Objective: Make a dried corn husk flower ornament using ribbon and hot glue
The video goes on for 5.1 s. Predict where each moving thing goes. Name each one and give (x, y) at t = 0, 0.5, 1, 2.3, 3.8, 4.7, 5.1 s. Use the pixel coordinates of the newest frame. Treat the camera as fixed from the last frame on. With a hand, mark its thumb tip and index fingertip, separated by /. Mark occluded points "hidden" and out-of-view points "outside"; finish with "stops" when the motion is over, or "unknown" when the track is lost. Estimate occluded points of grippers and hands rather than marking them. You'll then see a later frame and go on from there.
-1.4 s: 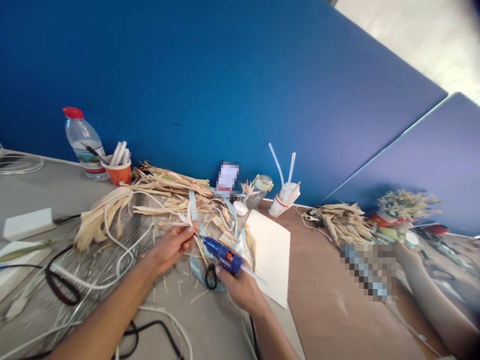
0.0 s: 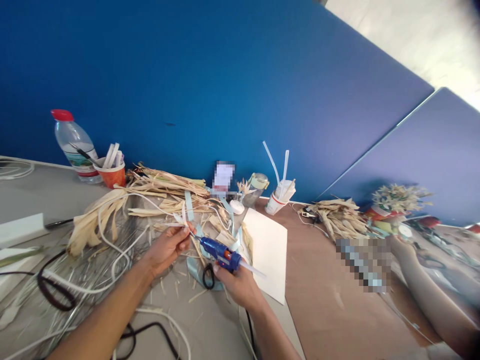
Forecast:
blue hot glue gun: (221, 254) (221, 253) (222, 255) (244, 239) (259, 261) stops
corn husk flower: (184, 220) (184, 220) (183, 219) (182, 218) (180, 229) (189, 226) (190, 228)
left hand: (191, 228)/(193, 230) (191, 228)/(193, 230) (191, 227)/(193, 229) (189, 226)/(191, 228) (185, 225)/(181, 231) (194, 231)/(193, 232) (189, 227)/(184, 231)
right hand: (217, 266)/(217, 267) (216, 266)/(217, 268) (216, 266)/(218, 269) (234, 249)/(231, 242) (184, 244)/(185, 237) (194, 239)/(190, 246) (203, 229)/(195, 239)

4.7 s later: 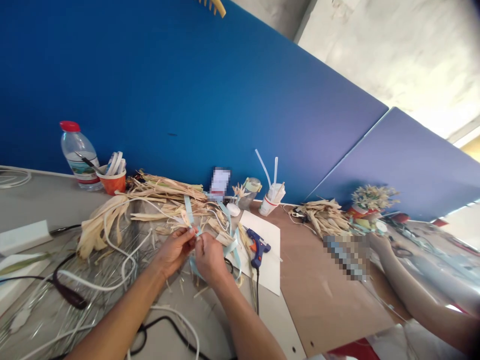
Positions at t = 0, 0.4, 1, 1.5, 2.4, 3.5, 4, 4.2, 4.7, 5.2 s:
corn husk flower: (192, 227) (193, 228) (192, 225) (197, 224) (241, 202) (241, 197) (239, 199) (238, 199) (235, 197) (234, 196)
left hand: (198, 230)/(196, 231) (193, 227)/(189, 231) (200, 230)/(192, 238) (202, 234)/(195, 241) (204, 238)/(201, 244) stops
right hand: (198, 239)/(194, 246) (206, 228)/(198, 238) (195, 232)/(192, 247) (199, 234)/(200, 233) (240, 213)/(241, 214) (241, 207)/(240, 209) unknown

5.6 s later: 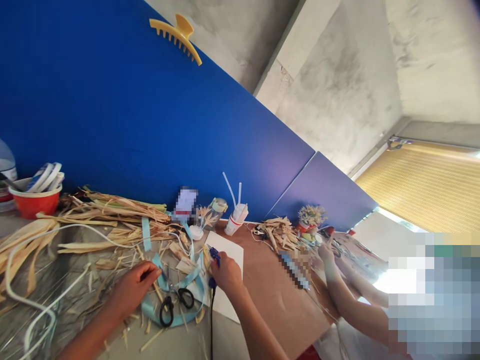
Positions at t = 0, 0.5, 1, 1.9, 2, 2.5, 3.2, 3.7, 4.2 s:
blue hot glue gun: (215, 257) (219, 262) (236, 256) (231, 256) (229, 257) (228, 261) stops
long corn husk strip: (213, 263) (213, 263) (213, 263) (213, 263) (213, 263) (210, 271) (173, 259) stops
black-handled scissors: (175, 300) (175, 300) (175, 300) (180, 294) (181, 295) (170, 297) (157, 303) stops
light blue ribbon: (178, 319) (178, 319) (178, 319) (186, 325) (187, 325) (174, 331) (156, 331) stops
left hand: (161, 270)/(157, 279) (162, 269)/(157, 278) (160, 268)/(157, 277) (180, 342)/(193, 320) (180, 343)/(193, 319) (185, 313)/(175, 318) (167, 266)/(167, 267) (165, 268)/(164, 273) (162, 265)/(159, 269)
right hand: (213, 260)/(217, 258) (214, 270)/(227, 263) (235, 263)/(245, 258) (235, 266)/(240, 259) (233, 267)/(239, 261) (211, 282)/(214, 271) (175, 268)/(173, 265) (166, 275)/(164, 276) (156, 288)/(162, 279)

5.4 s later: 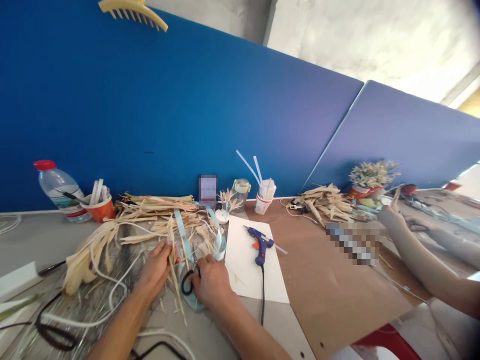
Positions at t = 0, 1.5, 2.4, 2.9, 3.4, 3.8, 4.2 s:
short wide corn husk piece: (202, 240) (202, 240) (193, 246) (200, 251) (199, 252) (198, 255) (197, 256)
left hand: (178, 241)/(175, 246) (168, 240)/(167, 237) (189, 250)/(190, 255) (195, 254)/(194, 261) (199, 257)/(198, 258) (198, 257)/(199, 258) (197, 260)/(201, 256)
right hand: (194, 277)/(197, 270) (214, 246)/(210, 247) (199, 255)/(200, 263) (200, 253)/(199, 253) (201, 258)/(198, 259) (197, 256)/(197, 258) (196, 256)/(196, 257)

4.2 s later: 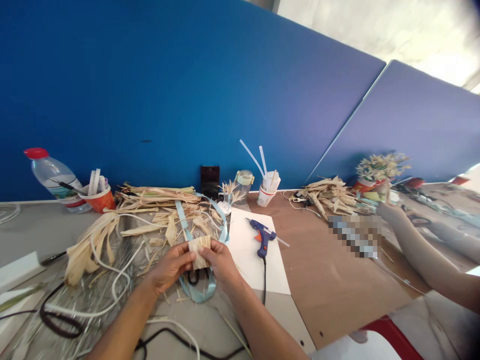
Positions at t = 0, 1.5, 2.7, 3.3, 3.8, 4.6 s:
short wide corn husk piece: (199, 251) hidden (185, 244) stops
right hand: (198, 249)/(197, 250) (204, 188)/(215, 178) (202, 203)/(205, 193) (204, 190)/(206, 182) (210, 198)/(206, 197) (193, 215)/(191, 217)

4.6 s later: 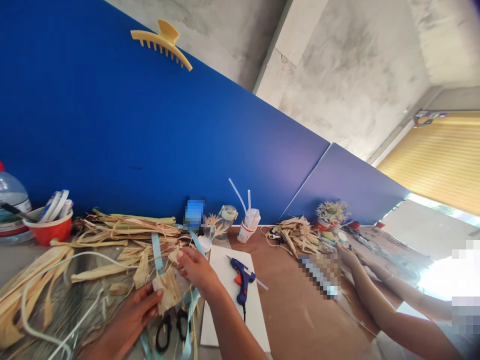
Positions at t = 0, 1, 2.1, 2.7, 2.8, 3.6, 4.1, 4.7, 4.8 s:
left hand: (168, 289)/(169, 287) (170, 294)/(172, 292) (167, 290)/(165, 299) (166, 290)/(166, 296) (166, 290)/(168, 294) (167, 290)/(166, 298) stops
right hand: (178, 254)/(174, 255) (178, 290)/(177, 291) (191, 218)/(193, 213) (192, 223)/(193, 222) (193, 219)/(194, 218) (184, 230)/(186, 228) (187, 235)/(189, 237) (191, 221)/(192, 220) (194, 217)/(194, 215)

